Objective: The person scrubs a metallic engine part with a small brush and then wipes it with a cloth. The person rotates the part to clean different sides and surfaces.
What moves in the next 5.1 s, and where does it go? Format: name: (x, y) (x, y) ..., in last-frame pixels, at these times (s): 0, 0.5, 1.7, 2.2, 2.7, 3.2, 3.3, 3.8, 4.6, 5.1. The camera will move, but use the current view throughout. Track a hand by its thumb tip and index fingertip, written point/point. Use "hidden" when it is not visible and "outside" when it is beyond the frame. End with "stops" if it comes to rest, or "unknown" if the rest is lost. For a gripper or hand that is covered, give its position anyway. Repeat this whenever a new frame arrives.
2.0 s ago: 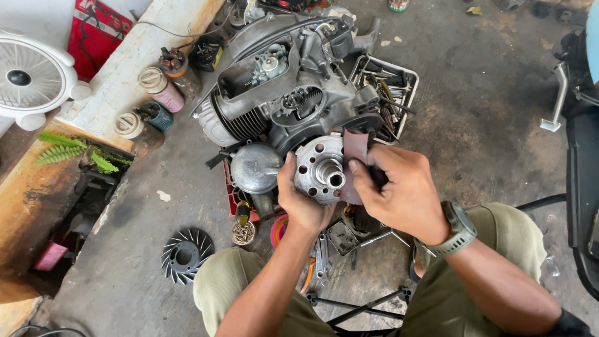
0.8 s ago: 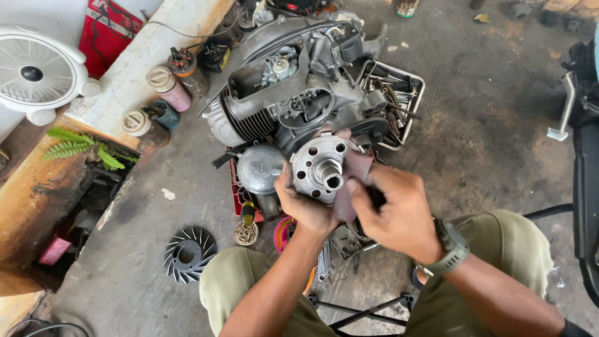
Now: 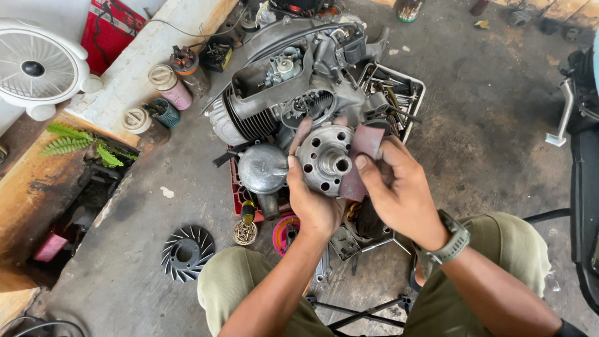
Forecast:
round metal clutch plate with holes and hub: (328, 161) (351, 173) (350, 174) (356, 178) (355, 176) (354, 173) (349, 169) (337, 160) (328, 157) (328, 157)
piece of maroon sandpaper: (361, 156) (383, 161) (378, 165) (375, 161) (372, 155) (374, 149) (375, 150) (370, 147) (361, 153) (359, 160)
left hand: (293, 165)/(308, 125) (327, 151)/(359, 157) (324, 159)/(340, 176) (334, 160)/(347, 178) (332, 161)/(346, 175) (325, 158)/(340, 177) (319, 156)/(335, 176) (306, 156)/(327, 172) (290, 162)/(313, 179) (290, 161)/(312, 179)
right hand: (364, 165)/(369, 177) (386, 166)/(395, 178) (381, 172)/(393, 181) (383, 172)/(390, 180) (380, 167)/(385, 172) (377, 161)/(387, 172) (374, 161)/(386, 173) (370, 152)/(385, 169) (366, 160)/(372, 177) (357, 169)/(370, 186)

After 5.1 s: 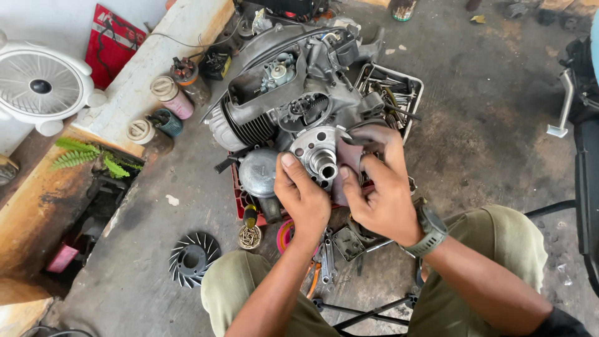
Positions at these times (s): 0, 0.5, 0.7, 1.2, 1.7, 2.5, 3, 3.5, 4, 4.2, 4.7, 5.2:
round metal clutch plate with holes and hub: (320, 159) (327, 152) (337, 155) (335, 165) (331, 163) (330, 161) (323, 156) (334, 154) (330, 154) (328, 152) (325, 152) (323, 152)
piece of maroon sandpaper: (348, 161) (357, 148) (364, 147) (358, 148) (356, 152) (357, 153) (352, 156) (362, 142) (355, 143) (351, 151) stops
left hand: (284, 165)/(306, 182) (292, 154)/(309, 174) (324, 151)/(321, 171) (320, 153)/(328, 171) (311, 152)/(323, 169) (308, 157)/(322, 172) (300, 152)/(318, 169) (317, 154)/(320, 165) (314, 145)/(322, 148) (310, 148)/(317, 151) (303, 150)/(311, 158) (301, 153)/(310, 158)
right hand: (347, 170)/(360, 185) (359, 157)/(374, 169) (366, 156)/(383, 172) (362, 156)/(376, 172) (358, 164)/(369, 176) (358, 163)/(372, 176) (350, 164)/(366, 179) (360, 147)/(379, 164) (357, 149)/(374, 162) (354, 159)/(365, 172) (350, 162)/(364, 178) (352, 158)/(355, 172)

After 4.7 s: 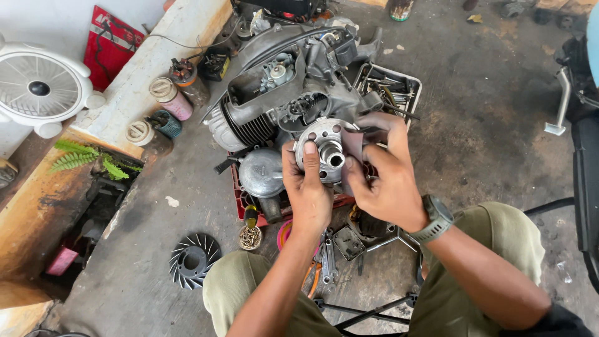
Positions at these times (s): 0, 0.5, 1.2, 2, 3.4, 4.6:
round metal clutch plate with holes and hub: (327, 150) (325, 150) (338, 149) (342, 148) (331, 143) (329, 143)
piece of maroon sandpaper: (352, 150) (352, 146) (370, 141) (371, 133) (360, 147) (359, 148)
left hand: (305, 147)/(313, 156) (302, 152)/(312, 156) (313, 151)/(315, 150) (323, 156)/(322, 160) (311, 163)/(311, 169) (317, 158)/(327, 162)
right hand: (352, 159)/(366, 176) (354, 155)/(358, 169) (369, 147)/(389, 163) (371, 140)/(383, 153) (360, 158)/(366, 171) (360, 157)/(365, 168)

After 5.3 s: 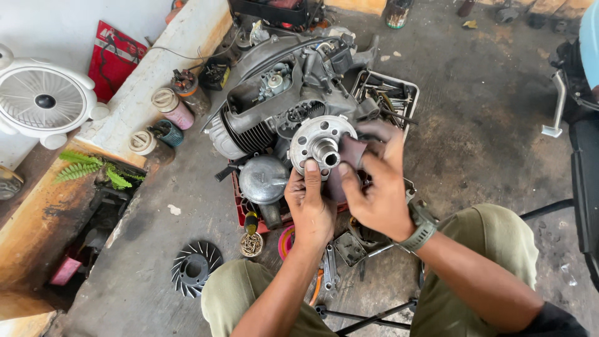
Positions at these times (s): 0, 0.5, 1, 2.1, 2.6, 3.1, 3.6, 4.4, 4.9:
round metal clutch plate with holes and hub: (322, 147) (328, 151) (326, 148) (333, 156) (337, 165) (340, 173) (342, 178) (347, 162) (352, 169)
piece of maroon sandpaper: (348, 158) (379, 131) (370, 152) (359, 157) (360, 155) (357, 154) (357, 161) (372, 147) (368, 150)
left hand: (308, 162)/(318, 167) (314, 159)/(324, 158) (312, 165)/(316, 156) (316, 164)/(323, 156) (320, 168)/(323, 154) (326, 173)/(318, 160) (331, 172)/(327, 161) (337, 176)/(332, 154) (340, 175)/(340, 142)
right hand: (348, 167)/(351, 181) (382, 139)/(377, 151) (370, 159)/(377, 169) (362, 163)/(371, 173) (363, 164)/(379, 176) (362, 162)/(382, 175) (364, 173)/(380, 179) (378, 154)/(388, 167) (373, 157)/(380, 166)

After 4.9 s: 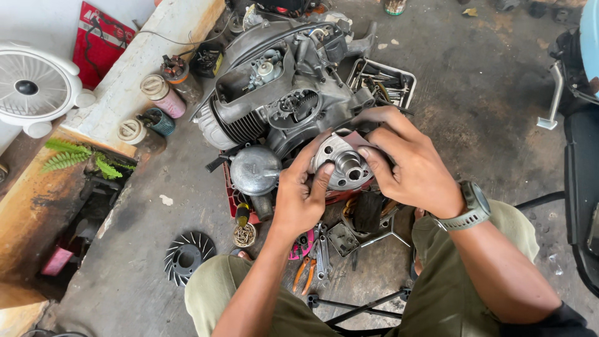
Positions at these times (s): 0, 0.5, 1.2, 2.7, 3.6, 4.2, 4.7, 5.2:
round metal clutch plate with holes and hub: (342, 162) (339, 166) (343, 174) (255, 178) (280, 190) (302, 199) (298, 218) (313, 213)
piece of maroon sandpaper: (358, 142) (356, 151) (334, 153) (308, 179) hidden hidden hidden (283, 198)
dark grey cloth: (368, 211) (368, 211) (368, 211) (368, 211) (363, 198) (406, 191) (297, 232) (316, 218)
left hand: (329, 167)/(329, 134) (325, 166)/(329, 133) (337, 171)/(334, 141) (224, 179)/(235, 170) (231, 182)/(278, 156) (256, 195)/(279, 155) (266, 200)/(295, 155) (287, 190)/(318, 159)
right hand: (362, 150)/(370, 159) (363, 157)/(372, 166) (356, 162)/(366, 163) (309, 189)/(314, 184) (353, 203)/(385, 198) (423, 192)/(434, 181) (319, 228)/(294, 197) (318, 225)/(316, 214)

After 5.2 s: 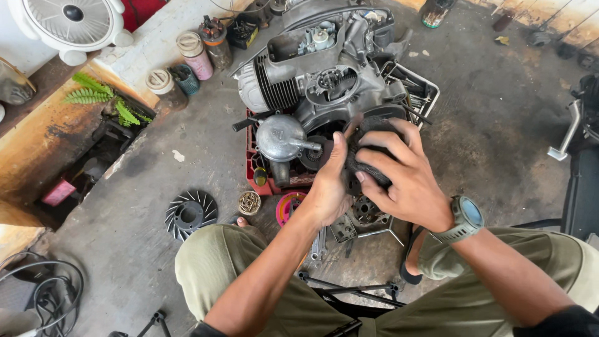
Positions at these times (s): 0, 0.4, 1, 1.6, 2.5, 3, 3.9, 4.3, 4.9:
round metal clutch plate with holes and hub: (352, 168) (360, 173) (363, 174) (365, 155) (377, 155) (376, 155) (367, 158) (370, 157) (365, 150)
dark grey cloth: (376, 154) (388, 155) (397, 158) (460, 167) (390, 190) (412, 186) (428, 170) (428, 182) (429, 162)
left hand: (336, 139)/(365, 121) (350, 136)/(387, 138) (354, 137)/(393, 140) (338, 127)/(386, 121) (341, 140)/(389, 118) (338, 140)/(390, 119) (334, 145)/(375, 121) (335, 146)/(376, 123) (327, 143)/(368, 113)
right hand: (361, 175)/(361, 165) (379, 175)/(372, 163) (372, 183)/(368, 174) (422, 195)/(453, 165) (383, 206)/(376, 190) (409, 225)/(390, 192) (408, 189)/(393, 172) (401, 193)/(389, 183) (399, 178)/(393, 163)

